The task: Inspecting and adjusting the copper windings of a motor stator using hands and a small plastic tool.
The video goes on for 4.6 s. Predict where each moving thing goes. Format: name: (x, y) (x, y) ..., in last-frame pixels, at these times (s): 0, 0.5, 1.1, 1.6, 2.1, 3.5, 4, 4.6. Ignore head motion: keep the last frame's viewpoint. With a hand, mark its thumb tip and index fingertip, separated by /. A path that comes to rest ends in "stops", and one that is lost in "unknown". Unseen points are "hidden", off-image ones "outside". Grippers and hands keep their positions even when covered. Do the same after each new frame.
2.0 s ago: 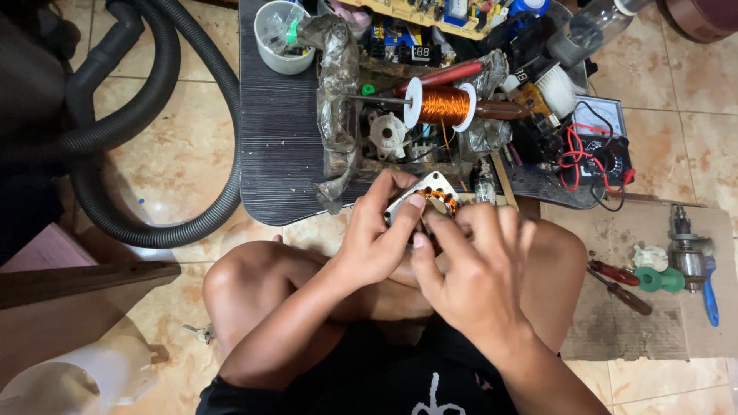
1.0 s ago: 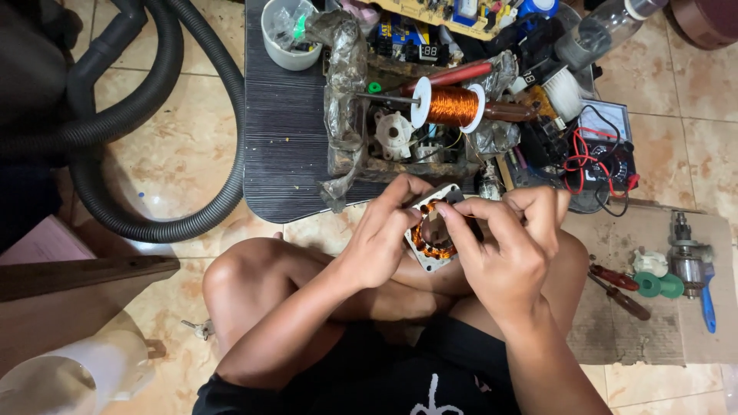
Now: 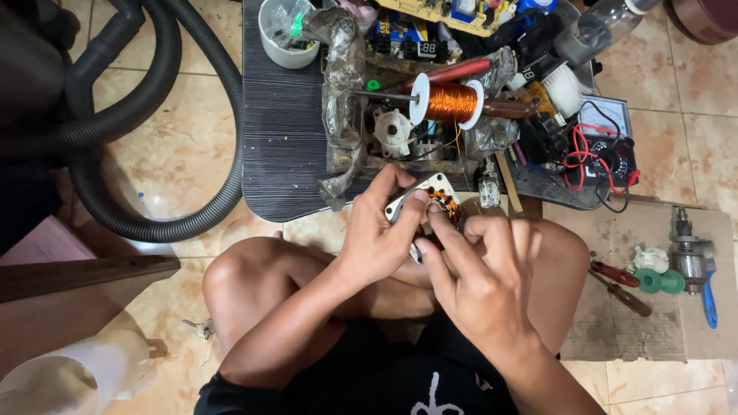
square metal motor stator with copper windings: (427, 213) (428, 210) (432, 214) (437, 201) (440, 222) (423, 194) (433, 197) (442, 170)
left hand: (419, 191)/(412, 194) (421, 191)/(412, 196) (427, 198)/(420, 204) (413, 187)/(422, 185) (430, 203)/(432, 198) (408, 189)/(437, 207) (390, 172)/(407, 244) (437, 209)/(434, 167)
right hand: (424, 242)/(431, 210) (422, 240)/(428, 227) (429, 235)/(441, 243) (430, 223)/(431, 199) (446, 274)/(447, 237) (454, 203)/(457, 208) (466, 202)/(473, 215) (464, 203)/(470, 213)

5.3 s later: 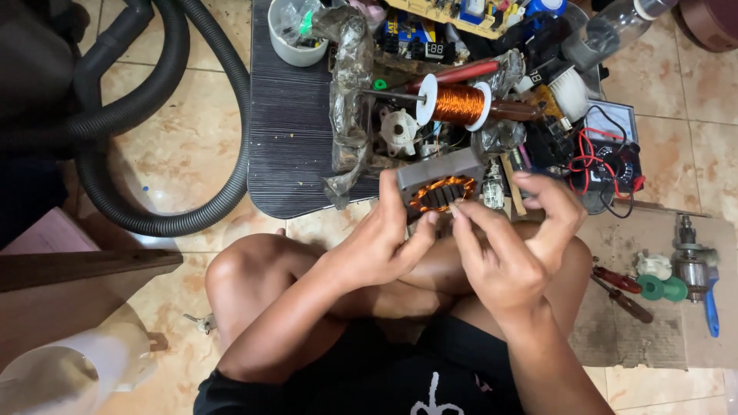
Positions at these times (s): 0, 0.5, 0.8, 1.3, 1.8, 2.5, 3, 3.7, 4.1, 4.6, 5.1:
square metal motor stator with copper windings: (442, 187) (447, 190) (452, 195) (444, 195) (455, 199) (447, 222) (442, 232) (443, 248) (422, 243) (428, 234) (449, 225)
left hand: (434, 220)/(418, 190) (431, 227)/(422, 200) (436, 227)/(424, 205) (433, 220)/(419, 199) (440, 230)/(433, 197) (416, 236)/(423, 192) (412, 249)/(422, 195) (419, 254)/(422, 204) (438, 247)/(436, 194) (440, 224)/(457, 170) (423, 223)/(460, 156)
right hand: (464, 202)/(461, 205) (448, 197)/(448, 203) (450, 197)/(449, 210) (470, 212)/(469, 209) (456, 201)/(452, 209) (477, 225)/(517, 166) (459, 226)/(456, 227) (444, 224)/(476, 237) (453, 216)/(497, 246) (480, 199)/(514, 230) (488, 185)/(510, 219)

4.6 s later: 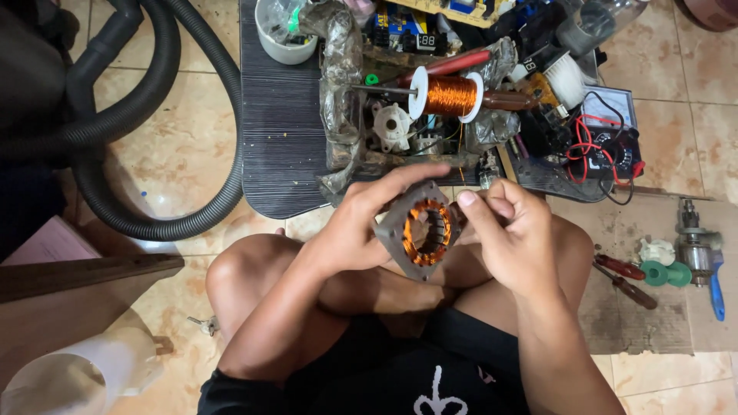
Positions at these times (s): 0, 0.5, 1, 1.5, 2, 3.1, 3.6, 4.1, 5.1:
square metal motor stator with copper windings: (422, 231) (442, 220) (453, 254) (438, 232) (436, 224) (435, 208) (433, 201) (434, 199) (442, 202)
left hand: (432, 220)/(446, 165) (416, 219)/(449, 150) (394, 206)/(447, 202) (433, 212)/(444, 204) (434, 205)/(434, 201) (417, 191)/(415, 205) (410, 185)/(413, 193) (413, 189)/(416, 179) (431, 190)/(425, 193)
right hand: (474, 193)/(509, 223) (482, 178)/(505, 212) (466, 196)/(502, 229) (454, 194)/(500, 241) (457, 208)/(496, 243) (454, 217)/(470, 197) (421, 234)/(428, 196) (427, 226)/(422, 191) (461, 210)/(451, 186)

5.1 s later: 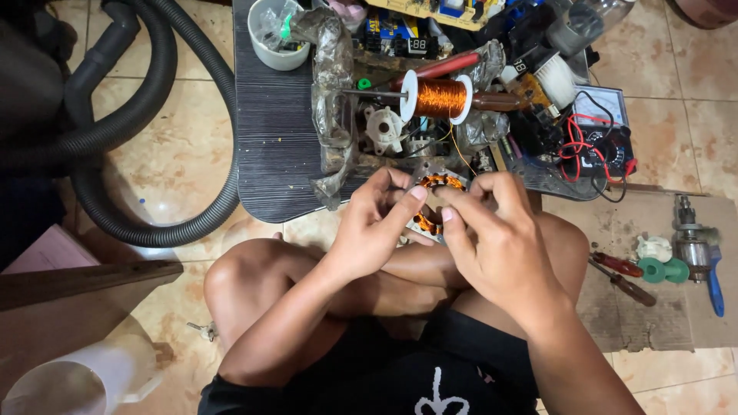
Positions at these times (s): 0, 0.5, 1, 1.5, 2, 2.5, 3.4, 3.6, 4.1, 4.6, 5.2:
square metal motor stator with copper windings: (434, 203) (432, 207) (430, 207) (429, 216) (426, 218) (419, 209) (416, 256) (411, 233) (421, 226) (421, 236) (411, 213)
left hand: (422, 191)/(417, 195) (423, 199)/(417, 200) (422, 194)/(428, 194) (424, 202)/(430, 203) (414, 199)/(416, 202) (407, 186)/(416, 196) (426, 245)/(415, 243) (411, 213)/(408, 221) (408, 201)/(408, 210) (414, 208)/(412, 219) (396, 190)/(388, 204)
right hand: (452, 211)/(442, 188) (448, 193)/(453, 195) (450, 195)/(447, 189) (449, 189)/(445, 185) (457, 193)/(462, 198) (447, 206)/(454, 199) (429, 239)/(438, 238) (439, 219)/(446, 209) (432, 228)/(448, 201) (449, 210)/(455, 195) (415, 233)/(421, 213)

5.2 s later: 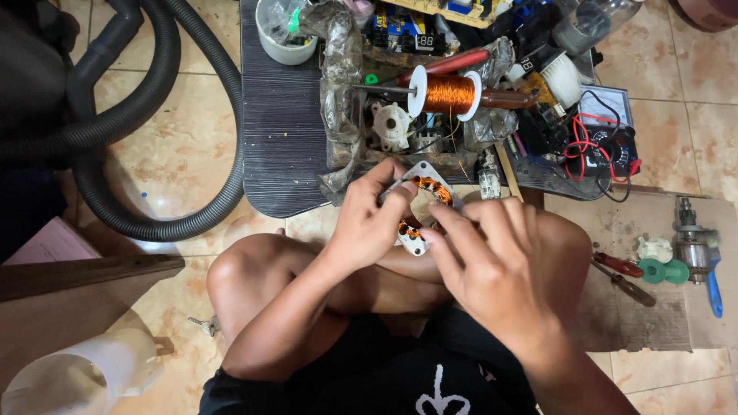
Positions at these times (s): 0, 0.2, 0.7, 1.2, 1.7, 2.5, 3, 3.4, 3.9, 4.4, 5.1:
square metal motor stator with copper windings: (422, 207) (423, 207) (424, 201) (435, 207) (444, 206) (446, 211) (450, 209) (440, 234) (478, 190) (450, 202) (442, 192)
left hand: (407, 184)/(399, 198) (411, 189)/(402, 199) (410, 183)/(405, 192) (421, 184)/(444, 197) (415, 190)/(438, 199) (416, 195)/(436, 210) (419, 189)/(428, 196) (407, 191)/(421, 229) (433, 205)/(445, 164) (411, 205)/(427, 189) (407, 207)/(433, 188)
right hand: (426, 227)/(434, 207) (420, 232)/(427, 202) (416, 231)/(423, 195) (457, 209)/(466, 205) (446, 197)/(458, 195) (451, 196)/(459, 203) (475, 188)/(537, 176) (436, 227)/(449, 205) (455, 203)/(470, 182) (425, 220)/(444, 197) (458, 243)/(466, 204)

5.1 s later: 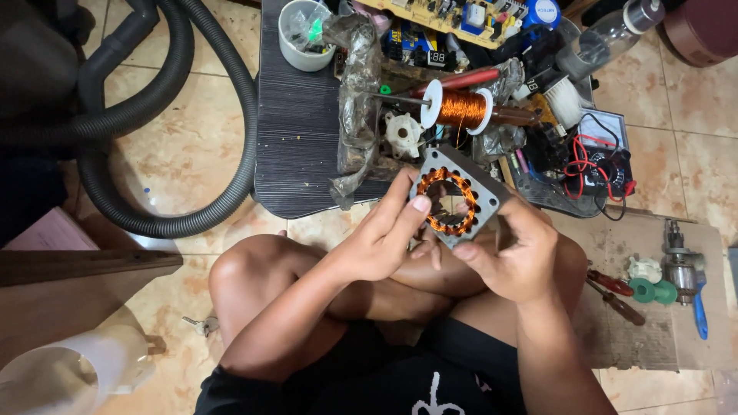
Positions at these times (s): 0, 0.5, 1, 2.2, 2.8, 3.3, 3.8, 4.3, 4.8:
square metal motor stator with copper windings: (454, 198) (455, 214) (460, 216) (426, 241) (436, 240) (438, 232) (431, 213) (431, 208) (438, 205)
left hand: (423, 211)/(447, 194) (427, 224)/(457, 202) (429, 225)/(458, 204) (434, 224)/(454, 187) (431, 219)/(445, 210) (442, 216)/(447, 206) (431, 195)/(432, 187) (430, 195)/(421, 182) (420, 189)/(424, 178)
right hand: (468, 249)/(475, 212) (451, 277)/(457, 218) (450, 282)/(455, 220) (468, 234)/(458, 227) (475, 225)/(458, 218) (479, 213)/(478, 210) (462, 225)/(456, 220) (444, 239)/(440, 221) (444, 234)/(439, 210)

